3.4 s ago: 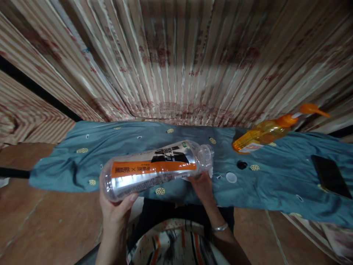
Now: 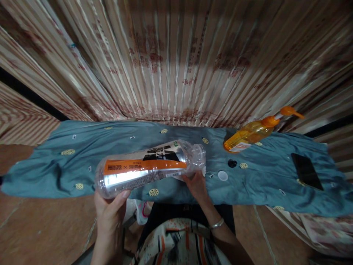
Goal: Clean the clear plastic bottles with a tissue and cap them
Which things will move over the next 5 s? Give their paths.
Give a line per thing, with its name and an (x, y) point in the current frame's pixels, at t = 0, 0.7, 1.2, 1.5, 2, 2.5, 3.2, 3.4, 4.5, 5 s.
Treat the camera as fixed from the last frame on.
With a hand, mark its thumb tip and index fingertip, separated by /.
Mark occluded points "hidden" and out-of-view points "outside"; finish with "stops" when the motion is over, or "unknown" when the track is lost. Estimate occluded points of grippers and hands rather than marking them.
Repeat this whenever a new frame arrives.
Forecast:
left hand: (131, 181)/(119, 166) (133, 182)/(120, 168) (132, 184)/(108, 167) (130, 186)/(108, 170) (135, 181)/(119, 177) (128, 184)/(118, 176) (136, 183)/(119, 165) (133, 185)/(117, 165) (139, 185)/(116, 168) (140, 184)/(115, 163)

